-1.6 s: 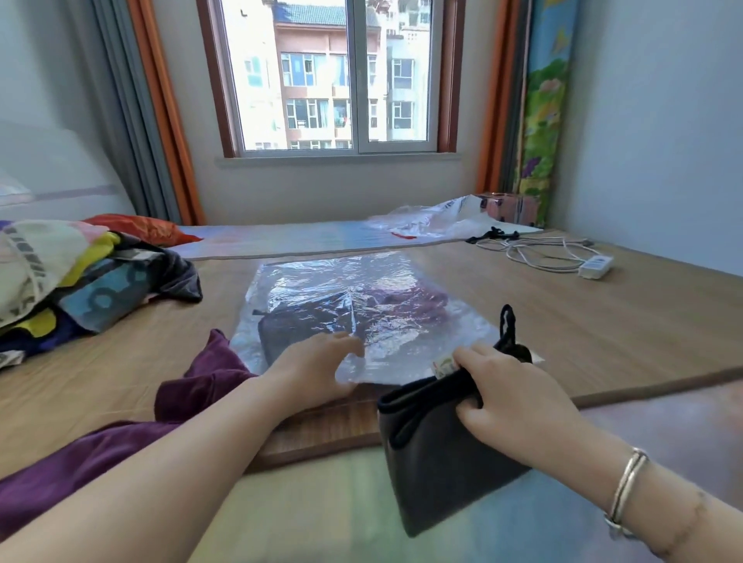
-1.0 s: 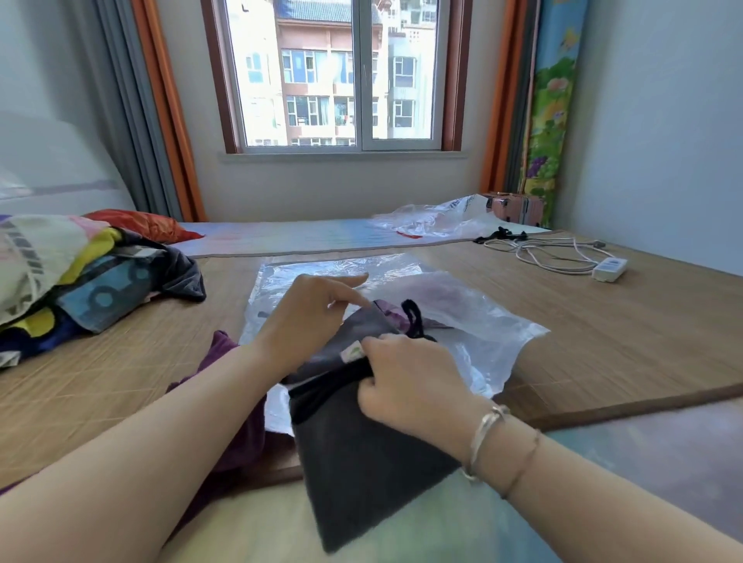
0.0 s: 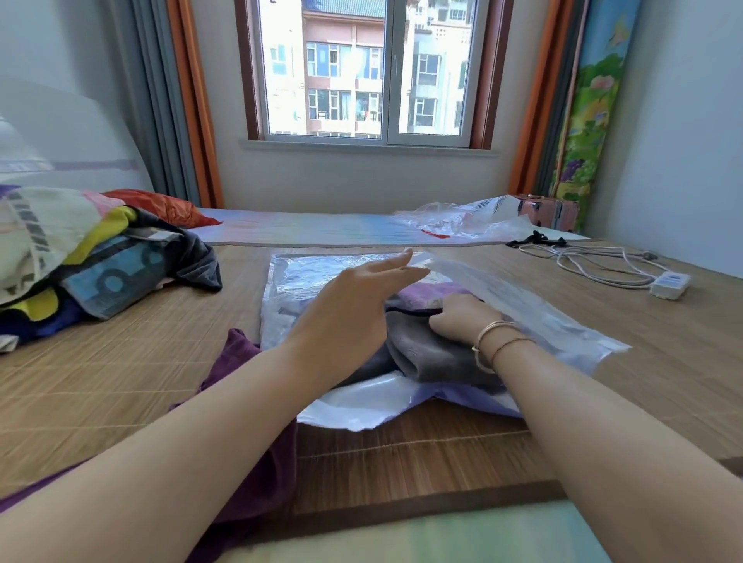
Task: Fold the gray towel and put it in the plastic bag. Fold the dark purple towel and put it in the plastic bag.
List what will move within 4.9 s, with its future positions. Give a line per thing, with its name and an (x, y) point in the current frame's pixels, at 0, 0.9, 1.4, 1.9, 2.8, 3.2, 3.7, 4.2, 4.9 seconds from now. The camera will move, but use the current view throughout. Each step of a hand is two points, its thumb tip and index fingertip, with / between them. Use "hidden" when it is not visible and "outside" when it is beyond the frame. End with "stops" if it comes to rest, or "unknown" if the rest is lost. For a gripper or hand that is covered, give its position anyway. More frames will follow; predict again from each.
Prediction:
gray towel with black trim: (435, 348) (441, 319) (443, 334) stops
dark purple towel: (255, 464) (255, 464) (255, 464) (255, 464) (255, 464) (194, 475) (180, 487) outside outside
clear plastic zip bag: (430, 331) (416, 341) (431, 348) (414, 356) (403, 356) (377, 424) stops
left hand: (362, 297)/(424, 260) (336, 310)/(418, 237) (338, 303)/(417, 229) (321, 312)/(397, 245) (336, 360)/(418, 333) (154, 509)/(200, 449) outside outside outside
right hand: (442, 316)/(434, 314) (442, 321)/(443, 283) (339, 332)/(334, 322) (311, 351)/(312, 325) (394, 353)/(390, 320) (306, 536)/(274, 541) (201, 525)/(248, 506) outside outside

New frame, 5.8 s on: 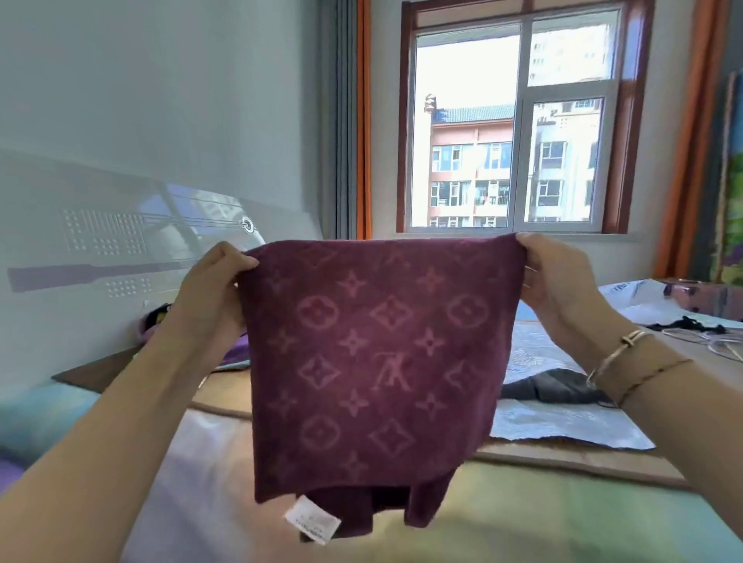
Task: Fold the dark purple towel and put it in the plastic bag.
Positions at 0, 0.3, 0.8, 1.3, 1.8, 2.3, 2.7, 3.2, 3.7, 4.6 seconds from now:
dark purple towel: (377, 371) (366, 444) (329, 408) (328, 425) (324, 421) (326, 422) (326, 426) (325, 412) (333, 431) (363, 420)
left hand: (265, 262)/(234, 270) (250, 321)/(240, 301) (261, 324)/(251, 304) (275, 442)/(273, 427) (253, 436)/(261, 429) (240, 462)/(249, 467) (245, 507)/(247, 492) (242, 478)/(249, 472) (252, 396)/(254, 388) (362, 409)/(358, 392)
right hand: (514, 240)/(509, 247) (434, 335)/(441, 338) (388, 319)/(389, 305) (370, 436)/(367, 416) (381, 427)/(381, 426) (412, 451)/(399, 445) (407, 478)/(402, 459) (397, 425)/(395, 418) (396, 397)/(397, 394) (393, 366)/(397, 373)

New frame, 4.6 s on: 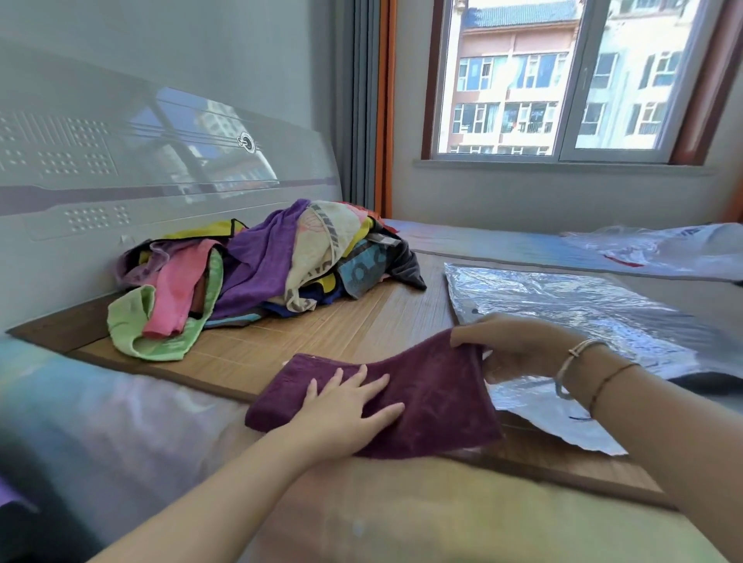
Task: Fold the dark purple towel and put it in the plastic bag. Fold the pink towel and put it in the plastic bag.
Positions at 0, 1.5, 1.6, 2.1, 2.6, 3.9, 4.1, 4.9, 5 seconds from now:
dark purple towel: (395, 400) (494, 367) (548, 396) (684, 472) (583, 428) (518, 333) (514, 320) stops
clear plastic zip bag: (580, 331) (580, 331) (580, 331) (687, 349) (707, 349) (656, 355) (659, 363) (585, 321) (585, 321)
left hand: (402, 403)/(392, 372) (529, 347)/(508, 318) (624, 384)/(592, 349) (589, 393)/(580, 364) (582, 321)/(573, 332) (553, 338)/(542, 342) (512, 379)/(507, 360) (264, 366)/(266, 355) (260, 363)/(265, 358)
right hand: (447, 345)/(451, 355) (587, 398)/(566, 400) (678, 425)/(645, 429) outside (610, 363)/(604, 348) (528, 370)/(510, 335) (551, 404)/(538, 399) (305, 308)/(300, 303) (301, 301)/(294, 296)

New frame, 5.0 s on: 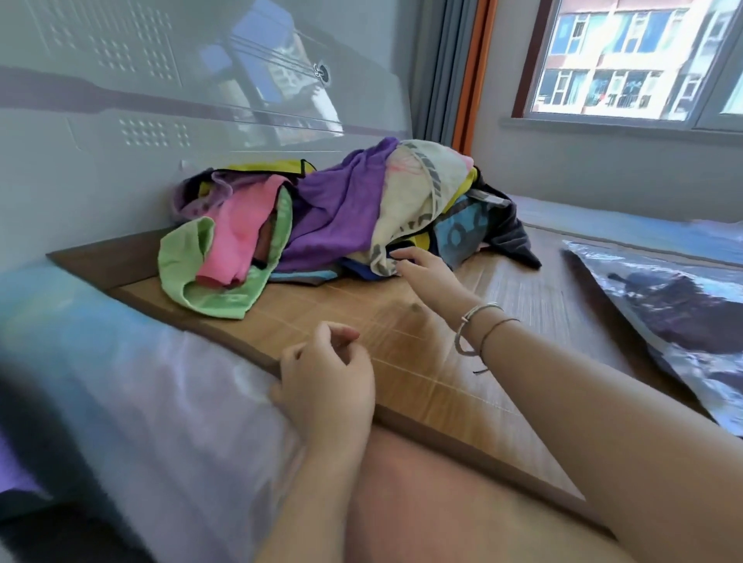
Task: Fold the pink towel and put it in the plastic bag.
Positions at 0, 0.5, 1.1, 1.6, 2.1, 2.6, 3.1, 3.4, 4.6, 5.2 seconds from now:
pink and cream towel: (418, 195) (415, 196) (537, 323) (588, 404) (616, 451) (656, 456) (603, 489) (633, 533) (573, 539) outside
left hand: (348, 342)/(356, 335) (355, 348)/(363, 345) (520, 409)/(438, 342) (651, 541)/outside (629, 549)/outside unknown
right hand: (399, 261)/(388, 253) (413, 244)/(391, 241) (709, 406)/(723, 443) outside outside outside outside outside (677, 410)/(678, 402) outside

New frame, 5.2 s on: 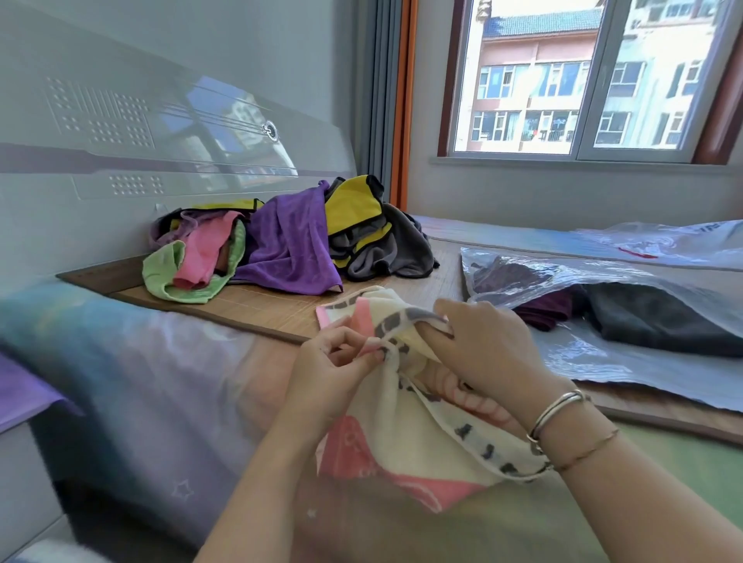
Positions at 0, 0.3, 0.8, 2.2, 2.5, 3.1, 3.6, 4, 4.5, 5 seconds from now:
pink and cream towel: (412, 406) (405, 412) (414, 410) (445, 272) (418, 236) (331, 303) (339, 140) (323, 290) (335, 328) (344, 332)
left hand: (386, 355)/(378, 360) (386, 344)/(379, 345) (390, 329)/(384, 324) (408, 212)/(384, 168) (343, 191)/(313, 210) (228, 226)/(193, 229) (235, 53)/(243, 50) (232, 288)/(215, 307) (255, 290)/(235, 291) (321, 290)/(334, 285)
right hand: (418, 312)/(440, 323) (401, 336)/(390, 327) (391, 324)/(381, 339) outside/(486, 15) outside (451, 157)/(452, 174) (465, 45)/(448, 58) (426, 262)/(439, 280) (425, 273)/(428, 288) (392, 288)/(404, 297)

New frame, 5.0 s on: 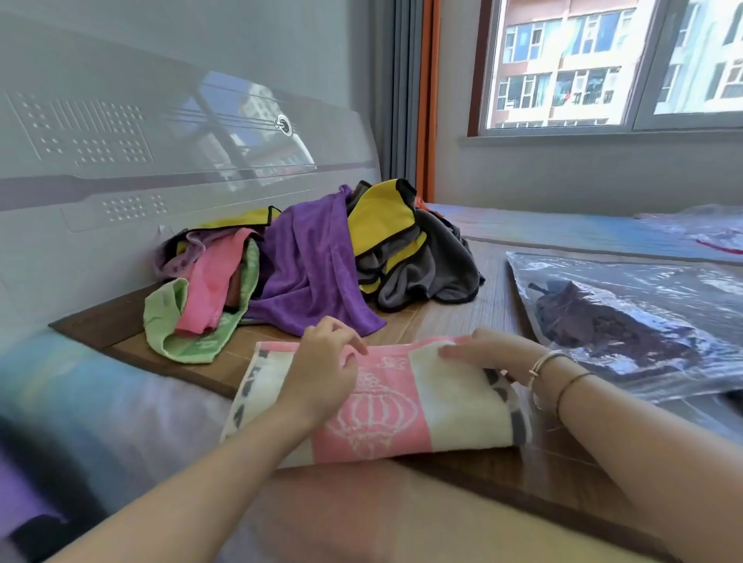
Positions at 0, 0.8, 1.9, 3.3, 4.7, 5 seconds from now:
pink and cream towel: (381, 404) (362, 409) (368, 408) (420, 406) (500, 462) outside
left hand: (349, 352)/(365, 344) (382, 362)/(373, 326) (382, 343)/(404, 371) (488, 383)/(488, 358) (482, 424)/(492, 419) outside
right hand: (440, 342)/(454, 347) (478, 404)/(475, 421) (417, 363)/(415, 363) (495, 322)/(496, 331) (512, 442)/(507, 439) outside

